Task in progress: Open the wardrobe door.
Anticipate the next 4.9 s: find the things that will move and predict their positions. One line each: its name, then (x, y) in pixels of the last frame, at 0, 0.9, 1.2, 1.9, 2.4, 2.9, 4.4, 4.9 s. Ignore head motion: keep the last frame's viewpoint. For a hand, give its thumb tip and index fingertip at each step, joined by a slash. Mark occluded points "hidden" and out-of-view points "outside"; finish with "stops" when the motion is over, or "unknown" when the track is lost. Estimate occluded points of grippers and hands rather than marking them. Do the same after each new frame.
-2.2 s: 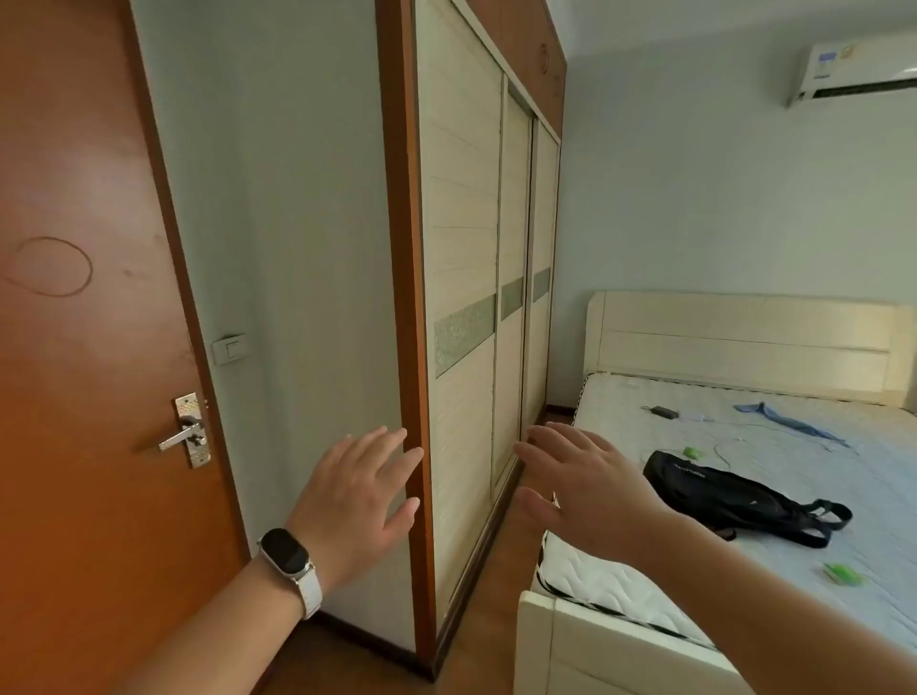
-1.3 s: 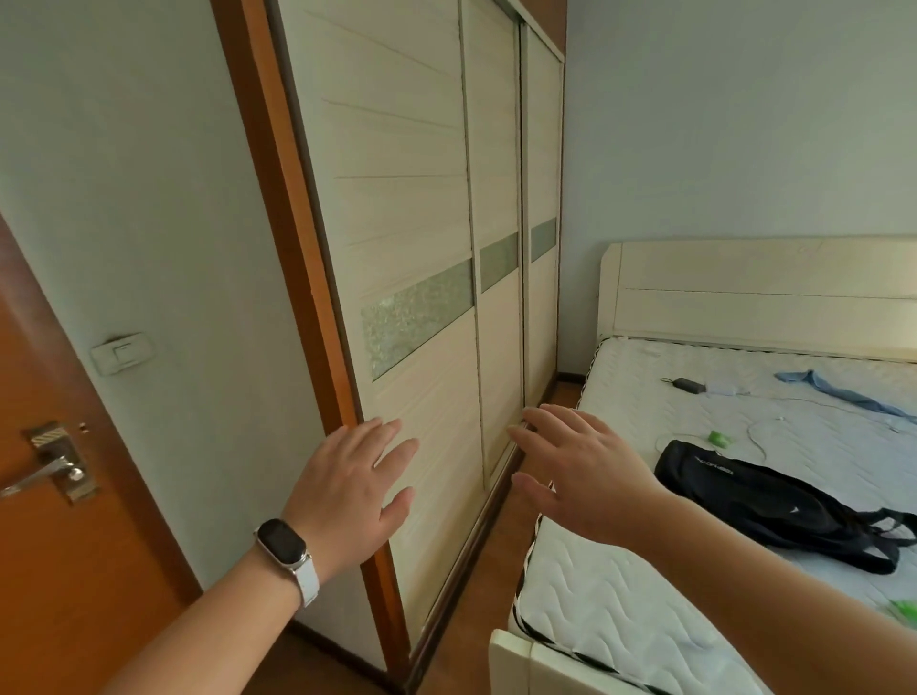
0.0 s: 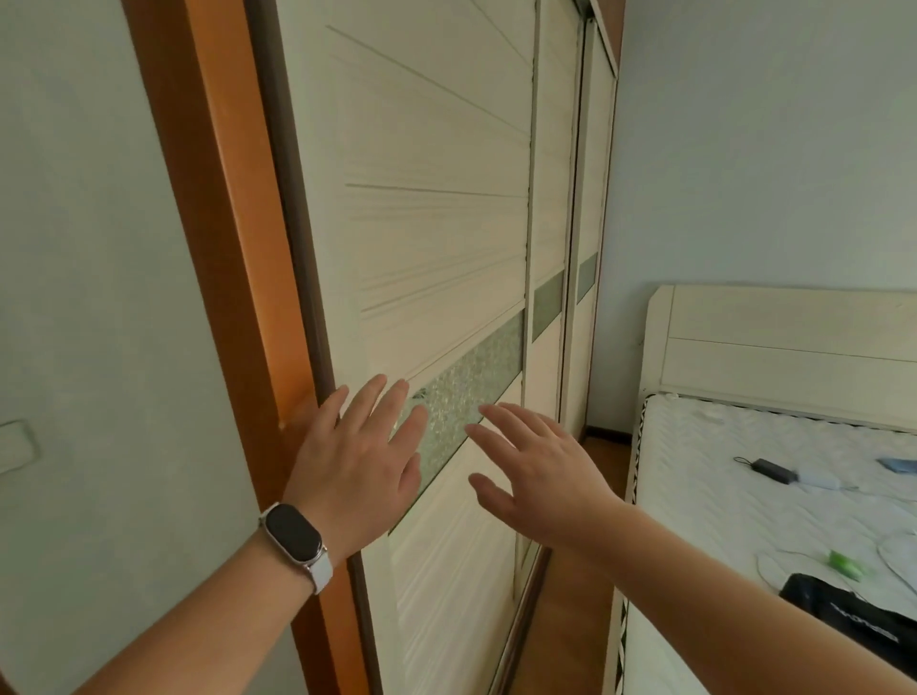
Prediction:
cream sliding wardrobe door with green band: (456, 375) (455, 377) (460, 375) (472, 368) (493, 353) (506, 338) (525, 325) (534, 316)
left hand: (415, 453)/(409, 417) (397, 393)/(375, 367) (395, 394)/(376, 365) (414, 371)/(407, 350) (448, 347)/(442, 328) (477, 328)/(472, 310) (512, 307)/(506, 300) (524, 299)/(517, 291)
right hand: (470, 475)/(469, 425) (388, 387)/(391, 341) (387, 387)/(390, 339) (417, 367)/(422, 322) (452, 343)/(455, 306) (478, 323)/(479, 296) (504, 305)/(503, 284) (519, 296)/(515, 278)

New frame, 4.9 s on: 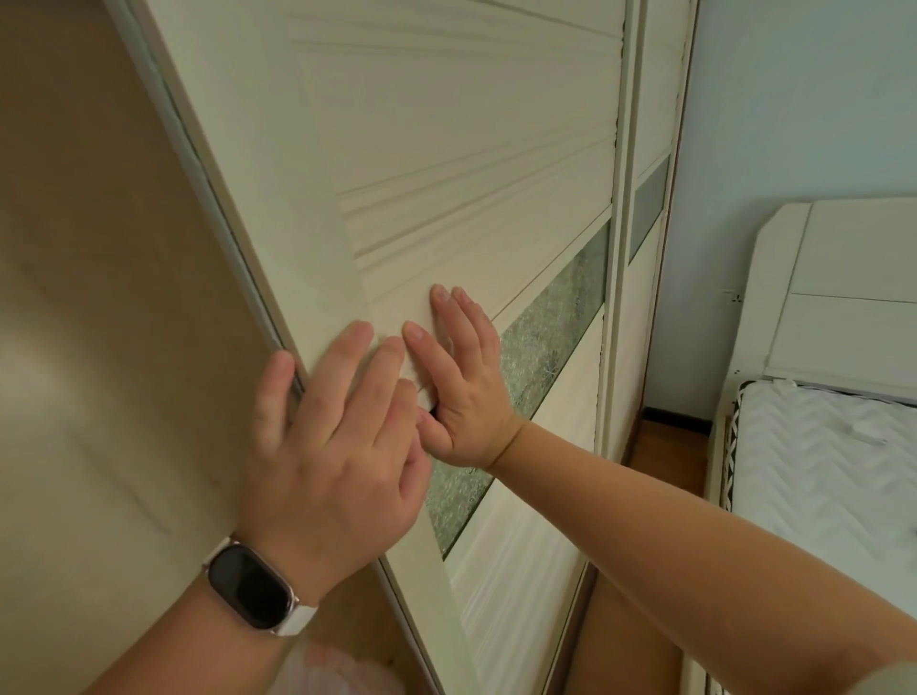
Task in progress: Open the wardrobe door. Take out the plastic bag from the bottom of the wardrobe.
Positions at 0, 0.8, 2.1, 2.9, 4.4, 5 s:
cream sliding wardrobe door with green band: (523, 337) (544, 635) stops
white plastic bag with red print: (337, 674) (337, 674) (337, 674) (337, 674) outside outside
left hand: (402, 411)/(384, 375) (357, 517)/(362, 457) outside outside outside outside
right hand: (401, 385)/(403, 309) (437, 453)/(436, 389) outside outside outside outside

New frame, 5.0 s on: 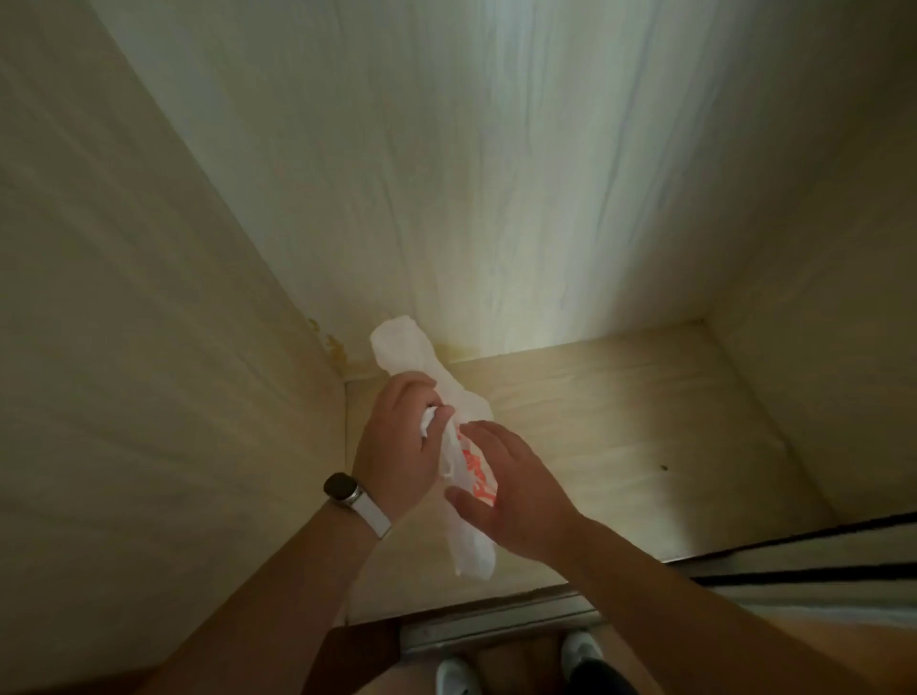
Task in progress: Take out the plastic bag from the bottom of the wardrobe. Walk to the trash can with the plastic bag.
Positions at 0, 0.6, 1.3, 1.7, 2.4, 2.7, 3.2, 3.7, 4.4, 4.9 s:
white plastic bag with red print: (451, 437) (476, 450) outside outside hidden hidden hidden hidden hidden hidden
left hand: (446, 401)/(439, 405) (477, 404)/(451, 395) outside outside unknown
right hand: (444, 487)/(462, 419) (490, 419)/(472, 363) outside/(401, 596) outside unknown

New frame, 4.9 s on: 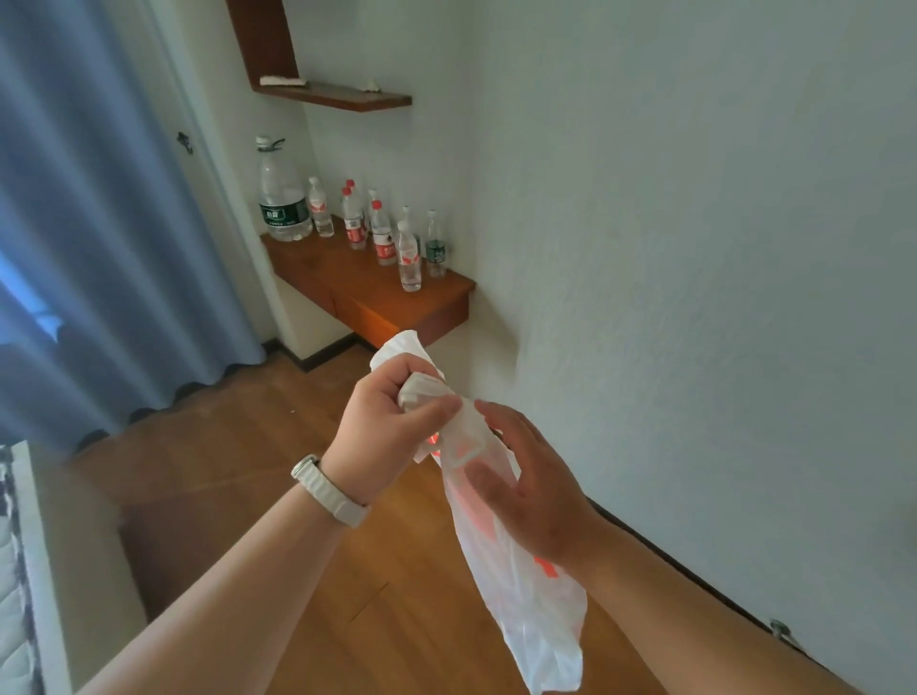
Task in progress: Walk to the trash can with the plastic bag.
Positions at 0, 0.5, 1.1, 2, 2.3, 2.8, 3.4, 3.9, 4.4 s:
white plastic bag with red print: (484, 509) (331, 375) (269, 276) (79, 244) (31, 235) outside outside outside outside
left hand: (458, 397)/(449, 389) (324, 304)/(316, 300) (237, 237)/(230, 231) (49, 202)/(43, 210) (3, 196)/outside outside outside outside outside
right hand: (464, 453)/(462, 401) (317, 335)/(327, 314) (248, 250)/(245, 237) (58, 229)/(65, 221) (12, 219)/(18, 212) outside outside outside outside

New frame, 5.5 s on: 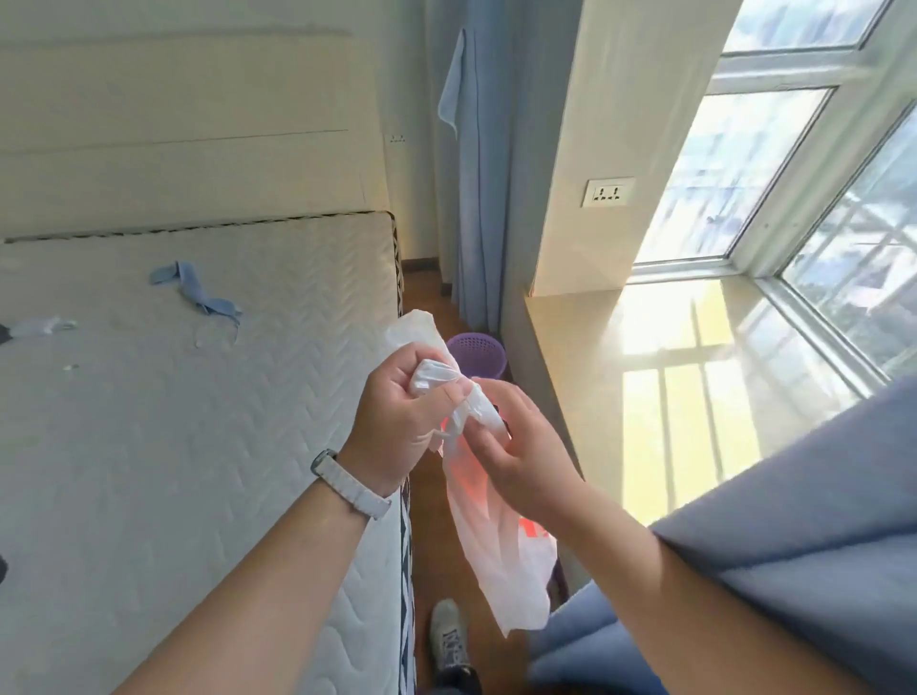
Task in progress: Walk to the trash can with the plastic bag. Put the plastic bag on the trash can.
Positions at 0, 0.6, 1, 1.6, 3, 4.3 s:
white plastic bag with red print: (476, 480) (446, 293) (468, 246) (473, 225) (465, 329) (467, 354)
left hand: (470, 382)/(460, 375) (442, 222)/(438, 220) (469, 194)/(465, 194) (479, 200)/(475, 198) (471, 331)/(470, 327) (456, 350)/(454, 351)
right hand: (468, 418)/(464, 385) (449, 271)/(451, 253) (466, 241)/(464, 228) (474, 225)/(474, 222) (470, 344)/(468, 337) (505, 365)/(503, 366)

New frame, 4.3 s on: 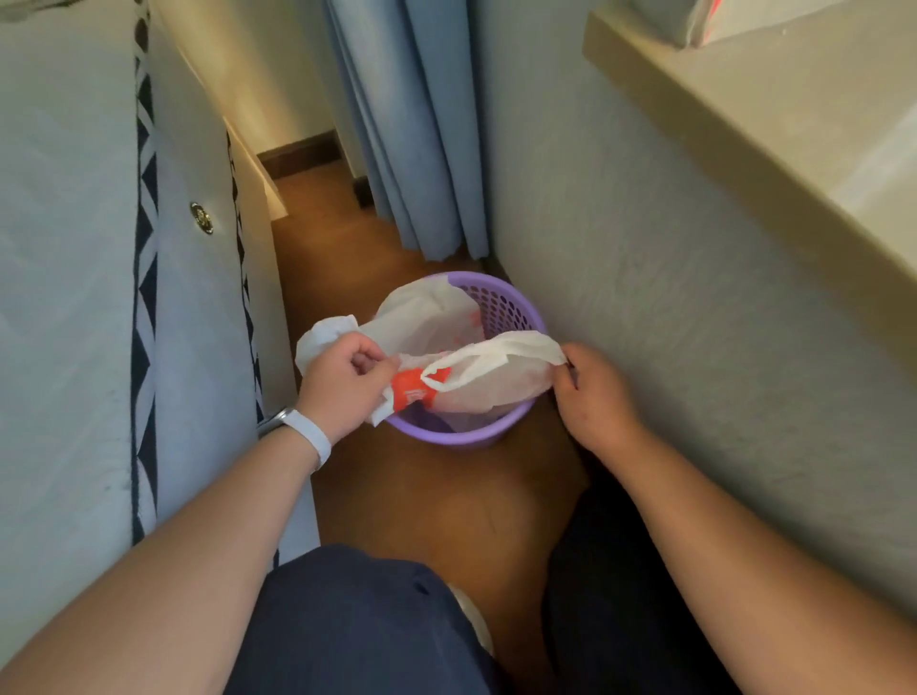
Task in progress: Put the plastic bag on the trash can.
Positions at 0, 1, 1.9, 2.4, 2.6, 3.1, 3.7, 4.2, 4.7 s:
white plastic bag with red print: (433, 358) (423, 379) (457, 386) (461, 379) (452, 365) (450, 332) (448, 334) (442, 340) (443, 360)
left hand: (395, 356)/(387, 359) (379, 387)/(377, 381) (343, 352)/(346, 351) (455, 356)/(467, 352) (444, 358)/(435, 321) (442, 326)/(421, 276) (413, 326)/(395, 273) (414, 379)/(418, 359) (392, 437)/(388, 433)
right hand: (555, 363)/(546, 364) (461, 425)/(457, 404) (537, 442)/(543, 442) (495, 413)/(500, 424) (475, 381)/(475, 346) (487, 334)/(500, 269) (503, 316)/(513, 287) (515, 386)/(515, 375) (541, 416)/(553, 420)

